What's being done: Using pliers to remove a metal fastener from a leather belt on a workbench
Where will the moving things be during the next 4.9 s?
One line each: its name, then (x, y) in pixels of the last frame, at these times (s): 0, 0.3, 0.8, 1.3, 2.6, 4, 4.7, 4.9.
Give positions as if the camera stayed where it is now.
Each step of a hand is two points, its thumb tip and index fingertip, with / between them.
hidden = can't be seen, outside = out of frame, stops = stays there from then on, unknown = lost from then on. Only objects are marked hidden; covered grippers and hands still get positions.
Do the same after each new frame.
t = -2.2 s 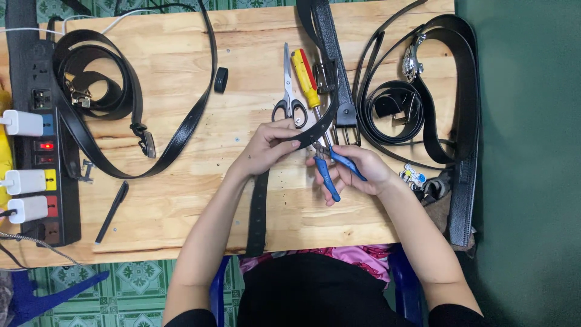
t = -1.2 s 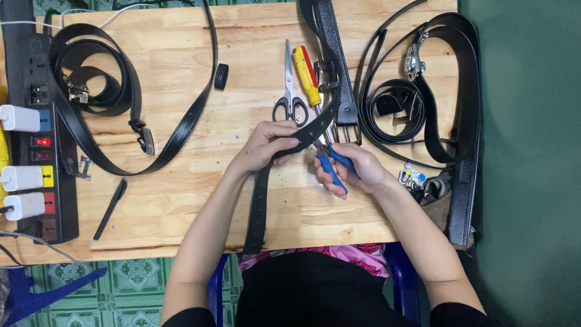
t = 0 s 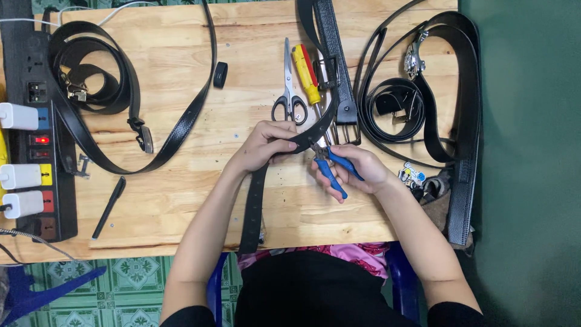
left hand: (299, 145)/(306, 146) (299, 144)/(308, 148) (302, 146)/(311, 138) (300, 147)/(309, 143) (300, 134)/(311, 138) (293, 128)/(303, 125) (294, 133)/(305, 132) (296, 134)/(306, 135)
right hand: (332, 148)/(316, 167) (333, 146)/(321, 166) (334, 149)/(308, 157) (331, 148)/(311, 164) (331, 148)/(302, 159) (344, 142)/(315, 151) (332, 147)/(309, 158) (331, 148)/(310, 160)

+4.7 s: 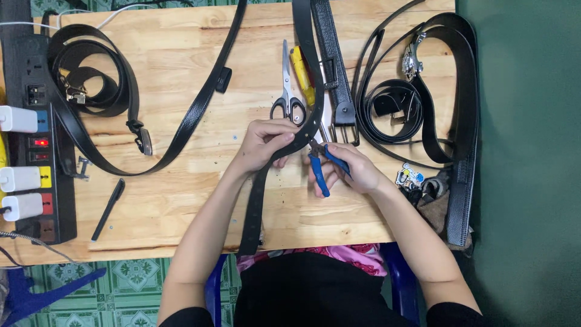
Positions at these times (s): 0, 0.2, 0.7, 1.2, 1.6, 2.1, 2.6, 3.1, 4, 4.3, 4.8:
black leather belt with punched holes: (308, 131) (307, 133) (307, 135) (307, 134) (309, 137) (309, 138) (305, 134) (308, 141) (309, 146) (311, 146) (308, 143)
left hand: (293, 134)/(304, 133) (295, 135)/(305, 136) (294, 138)/(304, 139) (292, 136)/(302, 137) (295, 139)/(304, 141) (295, 139)/(303, 144) (289, 133)/(298, 136) (293, 142)/(302, 141) (294, 145)/(303, 149) (295, 146)/(304, 147) (293, 143)/(297, 149)
right hand: (331, 148)/(308, 159) (330, 149)/(309, 161) (328, 146)/(313, 164) (329, 148)/(313, 165) (328, 148)/(314, 168) (326, 149)/(320, 178) (321, 160)/(322, 185) (321, 154)/(314, 177) (323, 155)/(325, 179) (324, 157)/(327, 182) (329, 151)/(320, 172)

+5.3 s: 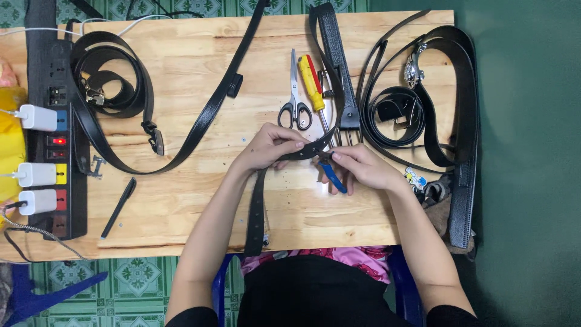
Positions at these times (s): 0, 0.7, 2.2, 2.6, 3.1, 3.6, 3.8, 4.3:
blue-handled pliers: (330, 170) (339, 169) (339, 164) (341, 158) stops
right hand: (330, 154)/(320, 171) (333, 160)/(336, 179) (334, 157)/(334, 173) (335, 158)/(335, 168) (334, 157)/(331, 165) (335, 158)/(329, 157) (337, 159)/(332, 163) (334, 157)/(332, 165)

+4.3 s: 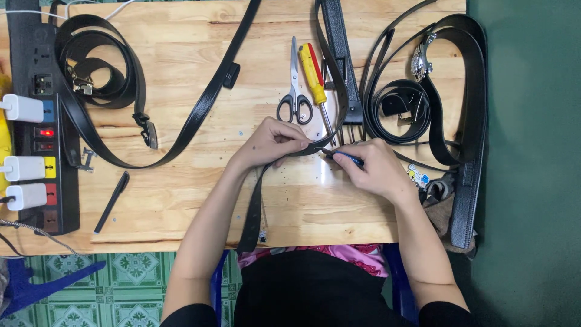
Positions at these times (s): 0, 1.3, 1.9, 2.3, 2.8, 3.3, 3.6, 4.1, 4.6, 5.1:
blue-handled pliers: (342, 157) (345, 151) (328, 161) stops
black leather belt with punched holes: (320, 144) (317, 134) (320, 125) (321, 125) (322, 127) (324, 127) (326, 126) (323, 125) (325, 124) (319, 120)
left hand: (306, 146)/(311, 148) (301, 137)/(312, 138) (305, 130)/(315, 130) (305, 132)/(315, 130) (308, 134)/(318, 129) (309, 135)/(318, 131) (311, 136)/(320, 132) (313, 139)/(319, 129) (313, 129)/(320, 129) (308, 129)/(313, 127)
right hand: (336, 156)/(334, 164) (341, 149)/(331, 143) (334, 147)/(307, 156) (335, 145)/(306, 149) (335, 145)/(307, 151) (337, 146)/(311, 147) (337, 146)/(310, 147) (333, 144)/(311, 155) (336, 143)/(316, 154) (338, 145)/(311, 152)

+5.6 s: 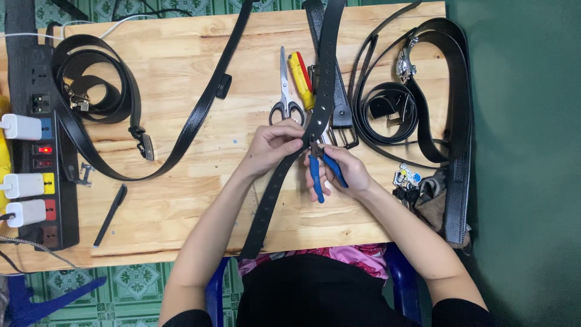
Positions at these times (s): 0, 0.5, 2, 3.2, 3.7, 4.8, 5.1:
blue-handled pliers: (322, 165) (326, 161) (320, 165) (319, 162) (319, 160) (331, 155) (341, 147)
left hand: (305, 142)/(310, 133) (298, 134)/(303, 130) (308, 149)/(305, 132) (308, 146)/(304, 133) (302, 136)/(301, 128) (299, 137)/(299, 125) (308, 157)/(305, 135)
right hand: (328, 149)/(304, 158) (328, 148)/(307, 155) (325, 150)/(298, 153) (324, 148)/(300, 148) (324, 148)/(304, 152) (313, 158)/(304, 144) (321, 149)/(313, 136)

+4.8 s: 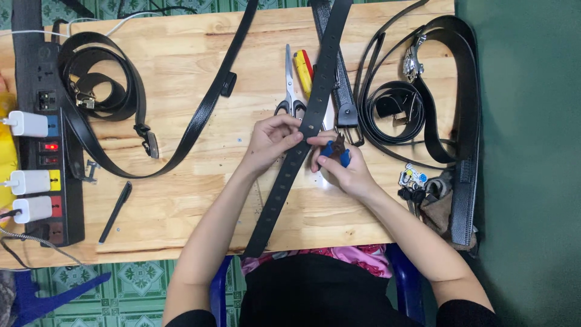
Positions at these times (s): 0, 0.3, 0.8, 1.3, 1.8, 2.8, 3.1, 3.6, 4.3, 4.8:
blue-handled pliers: (337, 153) (347, 146) (335, 155) (327, 163) stops
left hand: (305, 135)/(305, 123) (314, 155)/(310, 133) (304, 129)/(313, 127) (301, 132)/(311, 132) (303, 135)/(310, 137) (300, 129)/(310, 127) (303, 134)/(312, 136) (302, 138)/(310, 144) stops
right hand: (318, 156)/(309, 143) (327, 148)/(319, 134) (345, 144)/(306, 146) (332, 148)/(304, 154) (330, 147)/(305, 158) (336, 152)/(311, 162) (333, 149)/(305, 155) stops

